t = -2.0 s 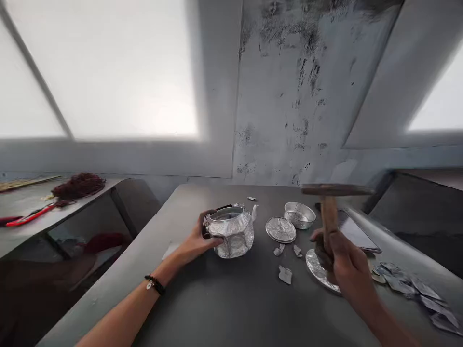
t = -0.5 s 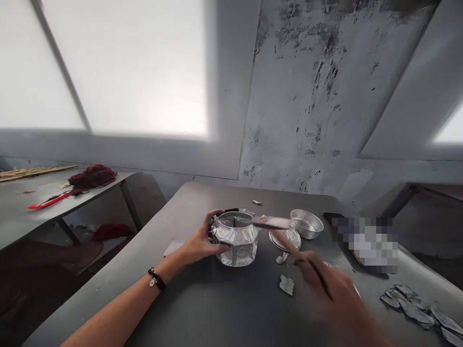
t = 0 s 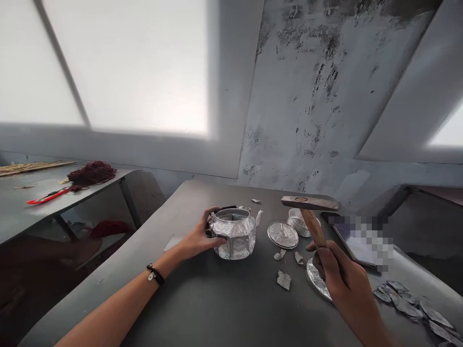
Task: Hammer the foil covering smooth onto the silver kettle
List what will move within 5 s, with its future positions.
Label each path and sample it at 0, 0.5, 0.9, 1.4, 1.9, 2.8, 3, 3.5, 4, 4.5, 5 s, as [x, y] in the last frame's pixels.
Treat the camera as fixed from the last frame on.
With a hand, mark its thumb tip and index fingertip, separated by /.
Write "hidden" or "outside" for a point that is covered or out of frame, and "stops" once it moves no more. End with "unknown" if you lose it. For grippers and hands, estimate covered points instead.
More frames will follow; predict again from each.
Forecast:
foil-covered silver kettle: [234, 234] [231, 230] [230, 226] [230, 226] [231, 225] [235, 229] [233, 229] [233, 225] [226, 224] [226, 230] [229, 233]
wooden-handled hammer: [317, 234] [317, 235] [317, 234] [308, 234] [297, 238] [274, 245] [275, 244] [275, 246] [270, 245] [272, 245] [275, 247]
left hand: [227, 240]/[222, 211] [215, 228]/[212, 200] [207, 218]/[209, 199] [220, 235]/[222, 210] [227, 241]/[223, 211] [231, 240]/[224, 206] [231, 237]/[224, 205] [228, 230]/[221, 204] [222, 219]/[213, 200] [223, 221]/[221, 203] [228, 229]/[226, 206]
right hand: [317, 251]/[310, 258] [317, 249]/[309, 253] [317, 250]/[310, 252] [310, 252]/[307, 260] [301, 253]/[300, 260] [283, 258]/[280, 263] [285, 255]/[286, 261] [283, 258]/[285, 261] [286, 258]/[286, 257] [284, 263]/[284, 266] [284, 266]/[281, 266]

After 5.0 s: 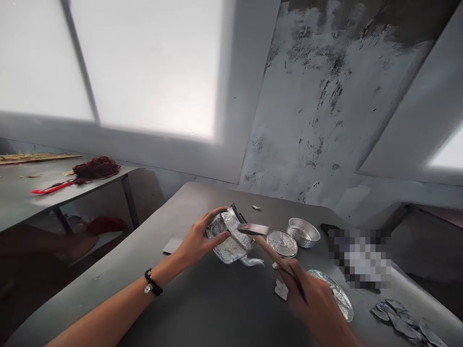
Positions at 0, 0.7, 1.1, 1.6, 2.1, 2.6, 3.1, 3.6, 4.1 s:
foil-covered silver kettle: [230, 237] [236, 243] [229, 238] [228, 243] [236, 237] [233, 242] [231, 249] [232, 255] [232, 256]
wooden-handled hammer: [275, 254] [271, 252] [315, 232] [306, 233] [299, 230] [294, 234] [278, 245] [265, 259] [277, 270]
left hand: [229, 233]/[228, 210] [234, 254]/[231, 212] [224, 241]/[226, 212] [210, 237]/[221, 216] [247, 262]/[251, 232] [242, 231]/[239, 232] [236, 219]/[228, 227] [245, 247]/[227, 249] [242, 256]/[229, 254]
right hand: [282, 275]/[280, 275] [280, 272]/[278, 272] [314, 250]/[311, 253] [307, 248]/[307, 252] [303, 248]/[299, 248] [299, 249]/[297, 253] [288, 264]/[287, 268] [282, 277]/[284, 276] [287, 281]/[290, 279]

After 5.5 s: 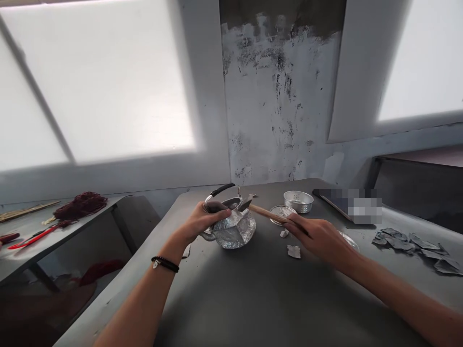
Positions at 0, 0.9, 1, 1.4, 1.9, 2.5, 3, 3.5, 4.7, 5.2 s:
foil-covered silver kettle: [232, 225] [233, 224] [233, 224] [234, 224] [233, 226] [235, 227] [238, 230] [245, 236] [241, 229] [236, 225]
wooden-handled hammer: [269, 215] [273, 216] [292, 206] [290, 202] [278, 206] [283, 204] [299, 194] [301, 232] [312, 199] [326, 245]
left hand: [235, 213]/[227, 219] [230, 212]/[222, 219] [230, 213]/[222, 220] [231, 214]/[222, 220] [230, 213]/[219, 221] [231, 217]/[221, 223] [244, 220]/[236, 226] [255, 224]/[244, 232] [251, 215]/[242, 199] [214, 217]/[226, 208]
right hand: [291, 224]/[294, 228] [290, 226]/[294, 229] [298, 220]/[299, 227] [297, 216]/[301, 226] [292, 217]/[295, 224] [293, 214]/[292, 226] [306, 208]/[300, 213] [306, 230]/[306, 229] [315, 207]/[321, 216] [316, 232]/[309, 244]

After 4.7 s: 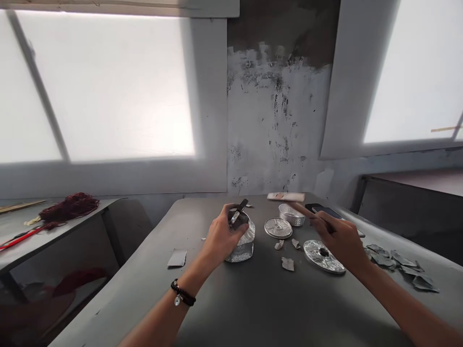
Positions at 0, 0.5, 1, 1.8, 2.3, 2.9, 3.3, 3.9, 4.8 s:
foil-covered silver kettle: [239, 238] [234, 235] [234, 234] [238, 233] [240, 231] [250, 240] [248, 239] [241, 231] [233, 219]
wooden-handled hammer: [305, 212] [317, 256] [283, 254] [300, 247] [333, 211] [281, 249] [286, 245] [294, 235] [288, 242]
left hand: [249, 224]/[240, 208] [213, 225]/[225, 216] [233, 260]/[232, 226] [225, 241]/[222, 209] [223, 229]/[224, 228] [227, 235]/[228, 234] [227, 234]/[228, 234] [222, 223]/[223, 226] [216, 218]/[216, 225]
right hand: [308, 219]/[313, 228] [308, 244]/[302, 255] [291, 262]/[274, 264] [305, 259]/[284, 259] [312, 229]/[299, 219] [293, 245]/[292, 240] [296, 242]/[296, 239] [305, 233]/[301, 231] [301, 237]/[298, 233]

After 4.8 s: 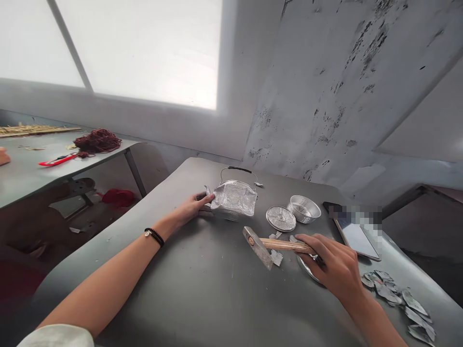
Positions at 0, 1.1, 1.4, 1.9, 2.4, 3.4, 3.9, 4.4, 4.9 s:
foil-covered silver kettle: [234, 198] [243, 223] [246, 232] [248, 234] [248, 238] [231, 266] [231, 266] [231, 266] [233, 270]
wooden-handled hammer: [282, 245] [287, 255] [301, 277] [321, 268] [322, 246] [315, 255] [311, 246] [308, 238] [352, 201]
left hand: [215, 195]/[216, 198] [221, 211]/[225, 208] [224, 212]/[228, 209] [224, 211]/[225, 208] [222, 208]/[223, 207] [209, 202]/[212, 189] unknown
right hand: [299, 246]/[298, 241] [299, 244]/[295, 236] [294, 267]/[293, 246] [300, 236]/[306, 218] [321, 221]/[332, 204] [327, 225]/[331, 208] unknown

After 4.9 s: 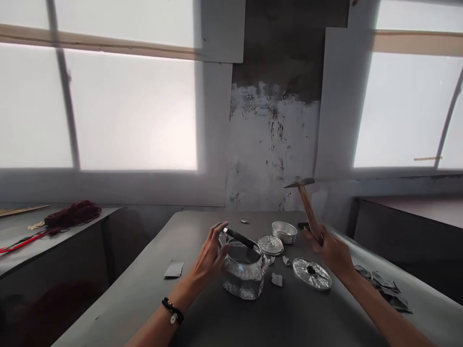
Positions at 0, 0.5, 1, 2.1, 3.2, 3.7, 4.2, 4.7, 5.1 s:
foil-covered silver kettle: [243, 269] [244, 264] [238, 248] [236, 249] [231, 244] [229, 246] [233, 251] stops
wooden-handled hammer: [310, 212] [344, 200] hidden [280, 254] [311, 268] [295, 269] [299, 274] [299, 274] [294, 276]
left hand: [228, 243]/[226, 225] [242, 276]/[223, 220] [238, 264]/[218, 220] [234, 261]/[217, 221] [226, 233]/[228, 232] [219, 233]/[218, 243] [217, 231]/[220, 246] stops
right hand: [303, 235]/[307, 229] [338, 221]/[343, 218] unknown

